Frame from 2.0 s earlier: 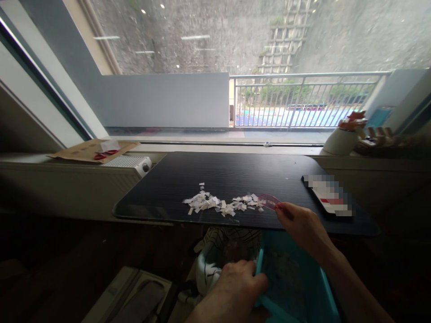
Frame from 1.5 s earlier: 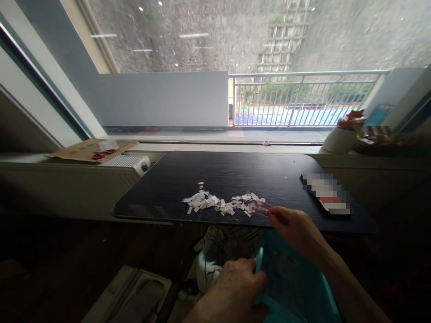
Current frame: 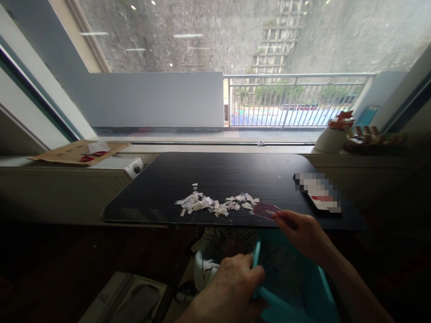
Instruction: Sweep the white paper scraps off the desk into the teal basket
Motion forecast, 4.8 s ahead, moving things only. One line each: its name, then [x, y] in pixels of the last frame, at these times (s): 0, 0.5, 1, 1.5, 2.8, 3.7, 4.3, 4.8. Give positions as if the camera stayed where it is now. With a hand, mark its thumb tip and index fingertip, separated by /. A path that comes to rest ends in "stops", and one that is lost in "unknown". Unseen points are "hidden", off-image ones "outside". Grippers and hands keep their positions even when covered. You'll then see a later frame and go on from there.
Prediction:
teal plastic basket: [291, 278] [292, 278] [292, 276] [291, 276] [266, 277] [266, 277] [268, 276] [281, 277]
translucent pink protractor: [267, 211] [260, 215] [265, 211] [260, 214] [256, 207] [252, 210] [248, 209] [242, 214]
left hand: [264, 313]/[257, 292] [265, 309]/[258, 287] [264, 306]/[257, 286] [263, 304]/[256, 285] [234, 322]/[232, 303] [232, 318]/[233, 302] [234, 319]/[234, 300] [254, 316]/[249, 293]
right hand: [275, 217]/[273, 218] [269, 223]/[266, 225] [272, 217]/[270, 218] [269, 223]/[266, 227] [264, 214]/[261, 217] [262, 217]/[259, 221] [257, 217]/[256, 222] [252, 216]/[254, 227]

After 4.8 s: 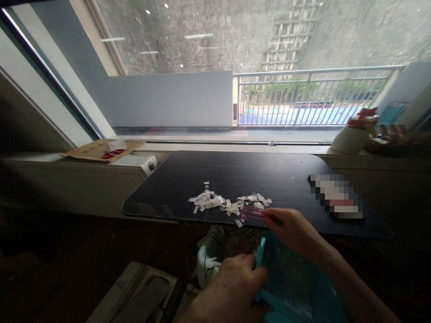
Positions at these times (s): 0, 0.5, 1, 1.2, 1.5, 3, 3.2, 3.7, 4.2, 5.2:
teal plastic basket: [296, 280] [296, 279] [283, 276] [278, 275] [274, 277] [300, 281] [310, 283] [309, 280] [310, 281] [300, 276]
translucent pink protractor: [255, 213] [253, 217] [280, 201] [275, 205] [277, 205] [277, 208] [274, 208] [275, 206] [270, 216] [273, 200]
left hand: [267, 316]/[263, 292] [266, 307]/[260, 286] [249, 303]/[247, 291] [242, 304]/[241, 292] [234, 303]/[237, 294] [269, 313]/[266, 293] [277, 309]/[273, 289] [278, 301]/[273, 285] [277, 301]/[272, 283] [266, 295]/[262, 280]
right hand: [266, 216]/[267, 227] [265, 220]/[269, 233] [287, 210]/[283, 209] [284, 212]/[282, 217] [287, 214]/[284, 218] [285, 216]/[281, 218] [285, 215]/[281, 218] [285, 215]/[280, 218] [281, 224]/[282, 235] [278, 207]/[275, 211]

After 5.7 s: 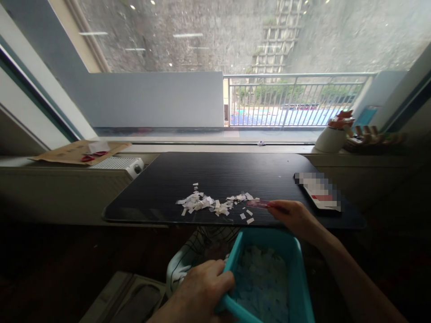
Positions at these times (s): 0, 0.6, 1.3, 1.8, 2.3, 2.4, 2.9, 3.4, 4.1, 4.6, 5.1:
teal plastic basket: [266, 276] [249, 269] [248, 269] [254, 269] [270, 275] [275, 274] [291, 278] [285, 273] [254, 274] stops
translucent pink protractor: [260, 204] [256, 213] [264, 224] [268, 206] [259, 209] [259, 211] [253, 215] [260, 209] [271, 196] [271, 206] [260, 207]
left hand: [223, 317]/[225, 305] [216, 299]/[215, 292] [215, 293]/[215, 288] [221, 300]/[223, 290] [236, 313]/[236, 295] [245, 315]/[243, 293] [261, 310]/[256, 290] [253, 308]/[248, 289] [214, 306]/[214, 302] [212, 310]/[216, 302] [212, 309]/[217, 302]
right hand: [270, 210]/[267, 212] [267, 217]/[264, 221] [274, 231]/[270, 232] [276, 215]/[272, 215] [269, 216]/[266, 217] [268, 217]/[265, 219] [262, 222]/[261, 228] [267, 218]/[265, 221] [276, 206]/[274, 208] [277, 213]/[273, 214] [270, 214]/[267, 217]

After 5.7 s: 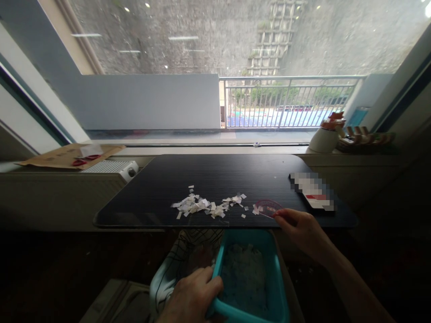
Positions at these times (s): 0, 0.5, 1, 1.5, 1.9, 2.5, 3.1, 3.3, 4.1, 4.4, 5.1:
teal plastic basket: [249, 276] [252, 274] [254, 272] [252, 271] [251, 271] [243, 271] [243, 271] [246, 271] [291, 277] [279, 276] [250, 274]
translucent pink protractor: [268, 208] [269, 207] [267, 221] [265, 224] [256, 222] [244, 210] [253, 224] [259, 217] [252, 223] [247, 223] [243, 204]
left hand: [209, 315]/[215, 304] [215, 312]/[219, 302] [221, 308]/[221, 299] [218, 307]/[219, 298] [216, 305]/[217, 299] [211, 305]/[211, 297] [210, 306]/[209, 299] [216, 304]/[214, 296] [260, 322]/[256, 296] [250, 311]/[247, 290] [209, 302]/[210, 303]
right hand: [274, 216]/[271, 218] [278, 217]/[275, 216] [277, 228]/[273, 229] [273, 233]/[269, 235] [266, 231]/[262, 233] [252, 217]/[248, 217] [262, 230]/[260, 233] [270, 224]/[266, 224] [264, 229]/[260, 230] [259, 225]/[255, 229] [254, 210]/[252, 215]

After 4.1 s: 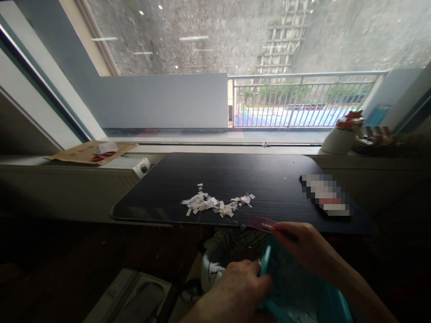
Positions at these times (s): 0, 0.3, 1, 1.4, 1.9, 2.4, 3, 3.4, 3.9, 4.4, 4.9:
teal plastic basket: [302, 283] [289, 280] [258, 275] [254, 274] stops
translucent pink protractor: [261, 223] [256, 223] [252, 204] [257, 207] [266, 209] [273, 211] [271, 210] [267, 213] [280, 213] [283, 209] [277, 216]
left hand: outside/[264, 298] [258, 313]/[256, 291] [217, 299]/[218, 300] [215, 312]/[217, 298] [214, 314]/[217, 301] [216, 312]/[218, 300] stops
right hand: [274, 230]/[269, 232] [269, 226]/[264, 230] [263, 211]/[261, 216] [269, 214]/[265, 219] [273, 217]/[272, 223] [279, 220]/[276, 222] [281, 219]/[277, 221] [277, 221]/[273, 224] [289, 223]/[285, 224] [291, 219]/[287, 219] [286, 222]/[281, 223]

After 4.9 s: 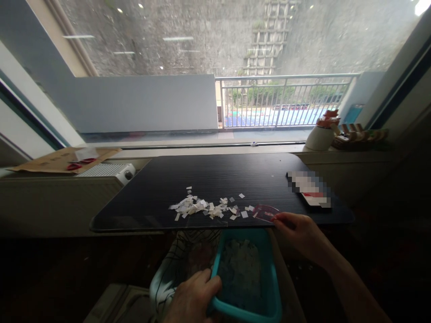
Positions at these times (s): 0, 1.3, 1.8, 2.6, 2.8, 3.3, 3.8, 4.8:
teal plastic basket: [245, 274] [244, 269] [243, 268] [243, 269] [242, 269] [241, 268] [249, 272] [297, 277]
translucent pink protractor: [265, 213] [262, 219] [264, 219] [247, 206] [249, 215] [250, 213] [248, 207] [265, 216]
left hand: [207, 316]/[214, 304] [212, 300]/[212, 294] [212, 299]/[212, 294] [209, 298]/[212, 292] [207, 300]/[211, 294] [209, 299]/[212, 292] [214, 312]/[217, 302] [266, 318]/[263, 301]
right hand: [274, 217]/[270, 219] [272, 228]/[267, 227] [272, 229]/[269, 229] [256, 213]/[253, 215] [255, 220]/[256, 229] [260, 222]/[257, 225] [260, 216]/[256, 217] [274, 222]/[269, 222]

